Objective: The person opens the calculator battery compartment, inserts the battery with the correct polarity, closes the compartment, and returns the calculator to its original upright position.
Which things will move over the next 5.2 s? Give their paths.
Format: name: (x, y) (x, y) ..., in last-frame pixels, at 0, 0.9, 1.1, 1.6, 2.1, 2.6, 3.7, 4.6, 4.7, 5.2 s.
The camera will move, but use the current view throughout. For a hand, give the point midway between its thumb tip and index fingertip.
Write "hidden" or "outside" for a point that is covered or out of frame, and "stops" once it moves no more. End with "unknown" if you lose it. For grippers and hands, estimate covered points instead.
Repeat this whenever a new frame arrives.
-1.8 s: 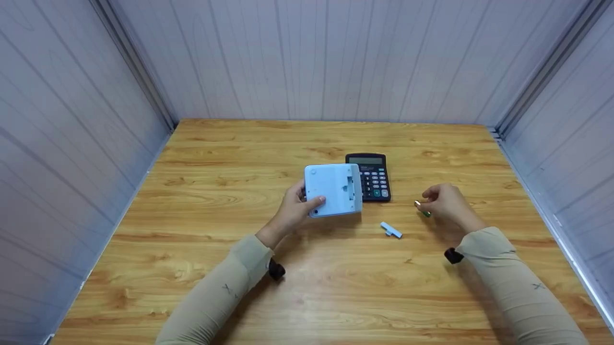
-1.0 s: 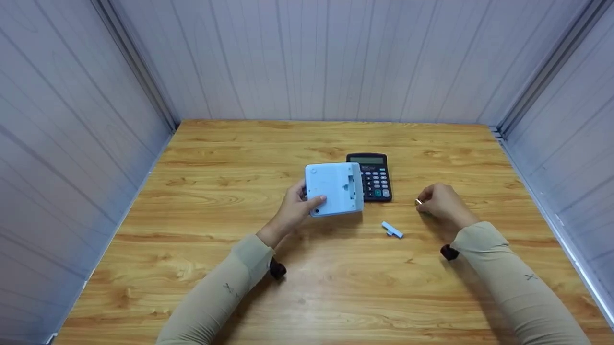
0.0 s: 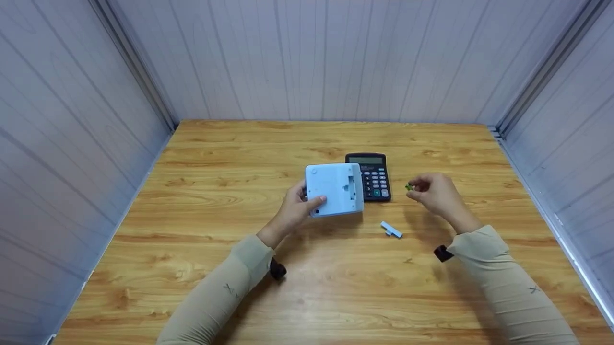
light blue calculator: (334, 189) (339, 190) (341, 190) (343, 192) stops
green and gold battery: (411, 188) (386, 186) (379, 187) (368, 191) (366, 191) (363, 194) stops
left hand: (321, 184) (326, 185) (327, 185) (330, 186) stops
right hand: (405, 188) (381, 187) (374, 187) (365, 185) (363, 186) (363, 182) stops

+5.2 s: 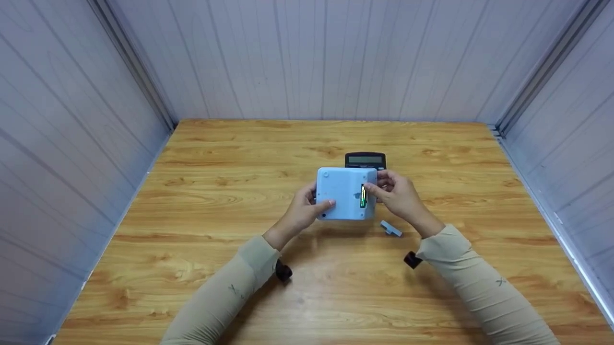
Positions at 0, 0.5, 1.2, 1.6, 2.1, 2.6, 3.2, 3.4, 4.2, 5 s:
light blue battery cover: (390, 228) (390, 228) (390, 228) (389, 228) (388, 228) (387, 228) (382, 203) (378, 198) (369, 193) (367, 193)
right hand: (365, 179) (372, 192) (382, 208) (383, 223) (382, 230) (382, 231) (376, 204) (373, 198) (365, 192) (364, 190)

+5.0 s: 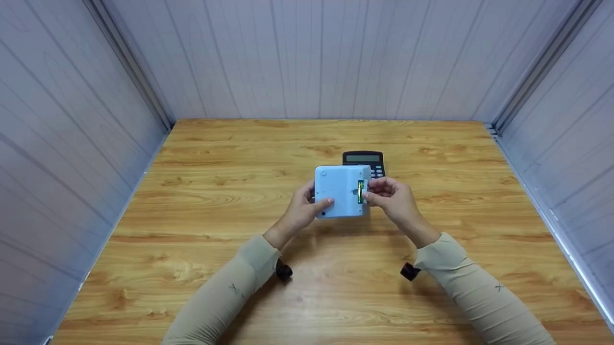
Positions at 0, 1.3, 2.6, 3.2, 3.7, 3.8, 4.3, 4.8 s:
light blue calculator: (342, 191) (344, 193) (344, 187) (346, 184) (347, 188) (346, 189) (349, 182) (344, 173)
left hand: (330, 186) (331, 189) (334, 188) (336, 196) (341, 202) (341, 202) (334, 194) (323, 183)
right hand: (362, 189) (362, 188) (365, 183) (365, 180) (363, 181) (363, 180) (367, 171) (365, 162)

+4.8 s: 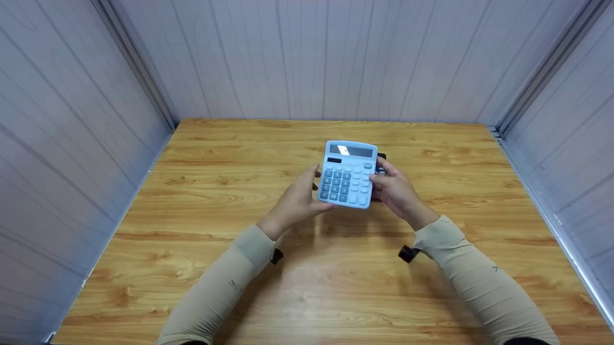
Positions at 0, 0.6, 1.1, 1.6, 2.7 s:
light blue calculator: (347, 174) (337, 170) (329, 160) (319, 160) (309, 174)
left hand: (326, 183) (323, 181) (316, 171) (306, 169) (298, 186)
right hand: (369, 164) (356, 163) (349, 159) (338, 161) (327, 180)

